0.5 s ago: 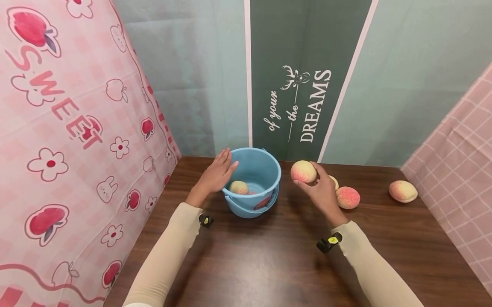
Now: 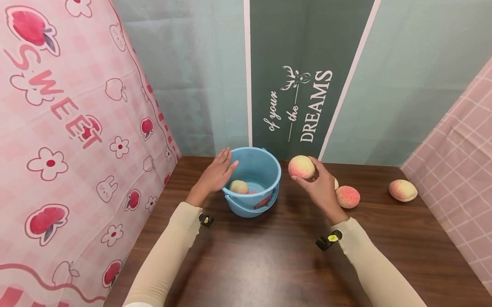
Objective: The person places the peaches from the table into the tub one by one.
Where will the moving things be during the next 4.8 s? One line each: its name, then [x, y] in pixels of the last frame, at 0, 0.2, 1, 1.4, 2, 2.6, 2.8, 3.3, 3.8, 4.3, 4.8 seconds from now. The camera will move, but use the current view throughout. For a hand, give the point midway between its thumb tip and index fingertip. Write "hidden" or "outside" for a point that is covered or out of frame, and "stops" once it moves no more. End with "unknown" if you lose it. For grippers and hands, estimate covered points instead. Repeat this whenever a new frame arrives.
yellow and pink peach: [301, 168] [300, 163] [293, 158] [285, 158] [273, 159] [267, 160] [267, 160] [255, 181] stops
right hand: [307, 167] [306, 164] [298, 158] [291, 158] [279, 160] [272, 161] [272, 160] [273, 159] [278, 158] [291, 160] [301, 164]

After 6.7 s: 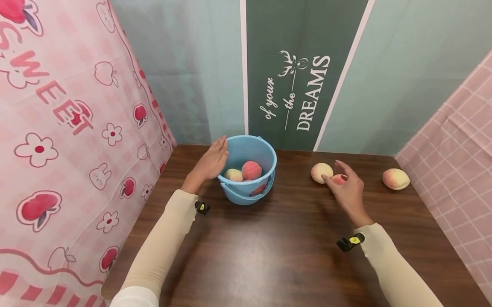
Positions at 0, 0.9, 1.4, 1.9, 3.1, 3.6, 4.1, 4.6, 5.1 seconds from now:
right hand: [337, 169] [357, 178] [360, 183] [360, 183] [350, 181] [349, 182] [350, 182] [352, 178] [353, 175]

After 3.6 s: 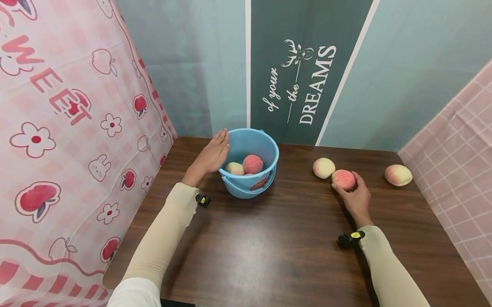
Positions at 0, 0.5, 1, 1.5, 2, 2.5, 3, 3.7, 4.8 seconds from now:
mostly pink peach: [344, 180] [344, 179] [346, 176] [347, 172] [343, 168] [337, 165] [332, 161] [329, 156] [318, 153]
right hand: [352, 178] [353, 178] [355, 174] [356, 171] [351, 167] [345, 164] [341, 160] [337, 155] [326, 151]

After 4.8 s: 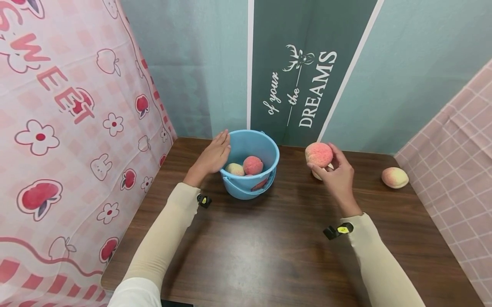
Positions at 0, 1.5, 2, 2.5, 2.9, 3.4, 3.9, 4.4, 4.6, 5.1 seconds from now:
mostly pink peach: [318, 155] [298, 151] [290, 152] [285, 152] [278, 151] [269, 152] [264, 152] [255, 157] [238, 171] [238, 171]
right hand: [326, 154] [305, 150] [296, 152] [291, 151] [285, 150] [274, 150] [269, 151] [265, 152] [266, 152] [271, 153]

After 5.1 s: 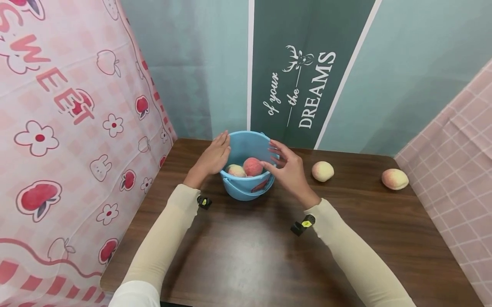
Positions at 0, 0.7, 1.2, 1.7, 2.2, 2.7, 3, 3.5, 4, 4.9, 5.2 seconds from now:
right hand: [271, 152] [285, 153] [294, 154] [307, 156] [316, 159] [321, 163] [325, 163] [328, 166] [331, 168] stops

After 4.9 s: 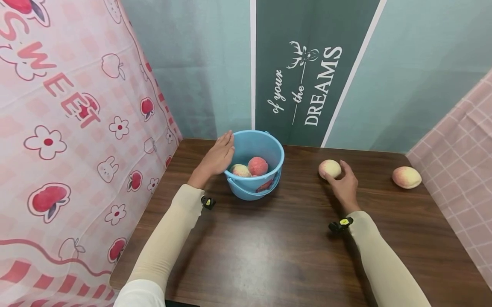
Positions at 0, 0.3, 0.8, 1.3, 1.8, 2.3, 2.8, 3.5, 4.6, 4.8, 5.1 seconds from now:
mostly pale yellow peach: [330, 170] [330, 169] [329, 168] [329, 169] [332, 164] [333, 159] [331, 155] [326, 148] [314, 141] [311, 140] [304, 141]
right hand: [340, 167] [340, 167] [338, 166] [338, 168] [340, 164] [340, 159] [337, 155] [333, 148] [321, 142] [318, 141] [311, 141]

